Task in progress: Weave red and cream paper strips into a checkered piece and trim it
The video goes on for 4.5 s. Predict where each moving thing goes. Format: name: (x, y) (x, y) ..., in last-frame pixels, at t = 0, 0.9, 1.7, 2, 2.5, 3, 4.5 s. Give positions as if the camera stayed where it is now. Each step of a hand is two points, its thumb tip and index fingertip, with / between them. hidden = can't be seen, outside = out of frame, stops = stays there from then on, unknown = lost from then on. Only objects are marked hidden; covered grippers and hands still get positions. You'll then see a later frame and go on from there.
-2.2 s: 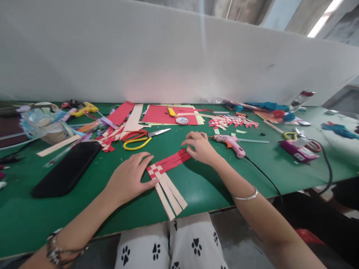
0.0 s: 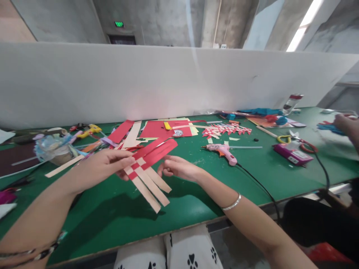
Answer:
red and cream woven paper strips: (146, 166) (126, 178) (162, 148) (159, 181) (156, 186) stops
pink hot glue gun: (223, 150) (223, 150) (223, 150) (223, 150) (223, 150) (223, 150) (211, 147)
left hand: (126, 161)/(124, 170) (101, 172)/(106, 176) (137, 150)/(143, 149) (133, 183)/(144, 184) (143, 203)/(144, 188) (146, 200)/(149, 186) (133, 186)/(135, 200)
right hand: (156, 162)/(149, 166) (182, 137)/(179, 141) (153, 152)/(150, 150) (166, 166)/(158, 162) (167, 193)/(160, 181) (166, 190)/(159, 187) (215, 162)/(216, 155)

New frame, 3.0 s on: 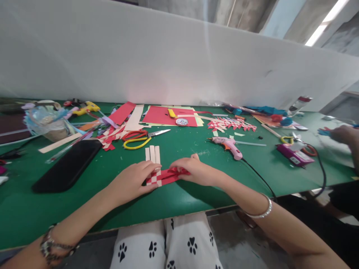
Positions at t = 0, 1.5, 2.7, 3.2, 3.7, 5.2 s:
pink hot glue gun: (228, 144) (220, 139) (184, 162) (194, 160) (205, 159) (220, 145)
left hand: (150, 185)/(153, 171) (138, 170)/(138, 185) (140, 172)/(138, 184) stops
right hand: (170, 177)/(164, 174) (222, 154)/(224, 148) (186, 174)/(190, 164) (196, 172)/(199, 163) (207, 171)/(210, 163) (190, 150)/(191, 145)

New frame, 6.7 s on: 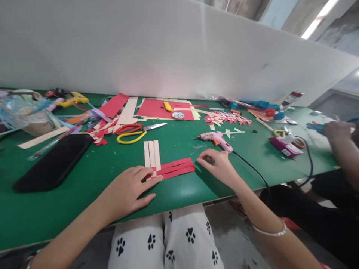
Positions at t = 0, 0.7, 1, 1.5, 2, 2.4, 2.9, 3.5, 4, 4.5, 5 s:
left hand: (144, 194)/(152, 182) (178, 214)/(174, 178) (176, 215)/(172, 178) (177, 214)/(171, 178) (169, 212)/(167, 178) (164, 215)/(161, 179) (166, 215)/(162, 180) (165, 214)/(161, 180) (160, 198)/(159, 169) (163, 190)/(166, 168) (159, 190)/(163, 162)
right hand: (190, 161)/(192, 164) (185, 165)/(185, 169) (187, 164)/(186, 170) (188, 162)/(188, 169) (187, 159)/(186, 166) (186, 161)/(186, 168) (186, 161)/(186, 167) (191, 161)/(190, 165) (172, 178)/(169, 170) (175, 177)/(171, 172) (177, 177)/(177, 168)

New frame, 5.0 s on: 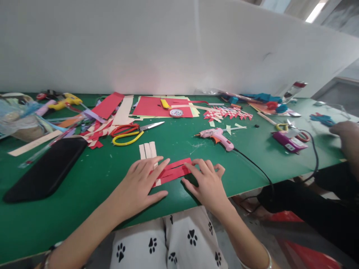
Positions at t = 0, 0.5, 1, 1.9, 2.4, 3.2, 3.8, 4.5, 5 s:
left hand: (158, 193)/(161, 164) (154, 205)/(157, 179) (152, 205)/(155, 181) (149, 203)/(155, 179) (139, 189)/(137, 192) (150, 194)/(150, 182) (149, 192)/(151, 183) (141, 186)/(143, 185) (140, 180)/(140, 176)
right hand: (176, 178)/(176, 168) (164, 186)/(160, 175) (168, 185)/(167, 174) (175, 180)/(174, 172) (176, 180)/(174, 172) (159, 190)/(156, 178) (186, 175)/(182, 168) (185, 174)/(181, 166) (174, 186)/(173, 160)

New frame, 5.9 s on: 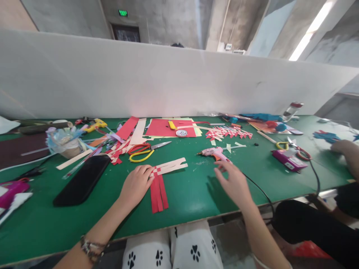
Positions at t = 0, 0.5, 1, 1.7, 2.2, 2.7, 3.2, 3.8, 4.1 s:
pink hot glue gun: (217, 153) (217, 153) (225, 144) (223, 145) (223, 146) (222, 147) (222, 146) (221, 145) (208, 146)
left hand: (145, 176)/(148, 172) (160, 182)/(162, 173) (164, 170)/(163, 173) (164, 176)/(161, 176) (163, 173)/(160, 175) (164, 177)/(162, 177) (163, 172)/(162, 176) (151, 169)/(149, 174) (143, 167)/(142, 174)
right hand: (208, 173)/(207, 168) (215, 160)/(215, 160) (221, 155)/(222, 150) (220, 156)/(221, 150) (220, 156)/(221, 150) (220, 157)/(221, 151) (220, 157)/(220, 151) (214, 158)/(218, 152) (199, 159)/(206, 153)

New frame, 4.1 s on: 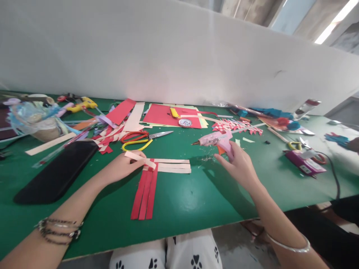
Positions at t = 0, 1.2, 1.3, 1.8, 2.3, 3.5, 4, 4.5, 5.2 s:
pink hot glue gun: (220, 140) (177, 152) (177, 152) (180, 152) (186, 153) (208, 157) (214, 158) (231, 154) (217, 141)
left hand: (139, 159)/(137, 168) (135, 154)/(135, 165) (135, 154)/(135, 165) (136, 154)/(137, 165) (137, 154)/(137, 164) (136, 155)/(138, 166) (137, 155)/(139, 166) (136, 155)/(140, 166) (142, 171)/(142, 164)
right hand: (208, 155)/(215, 149) (176, 162)/(178, 155) (176, 161)/(178, 155) (181, 162)/(182, 156) (189, 162)/(188, 157) (209, 167)/(209, 162) (215, 169)/(215, 164) (225, 168)/(230, 161) (201, 147)/(202, 141)

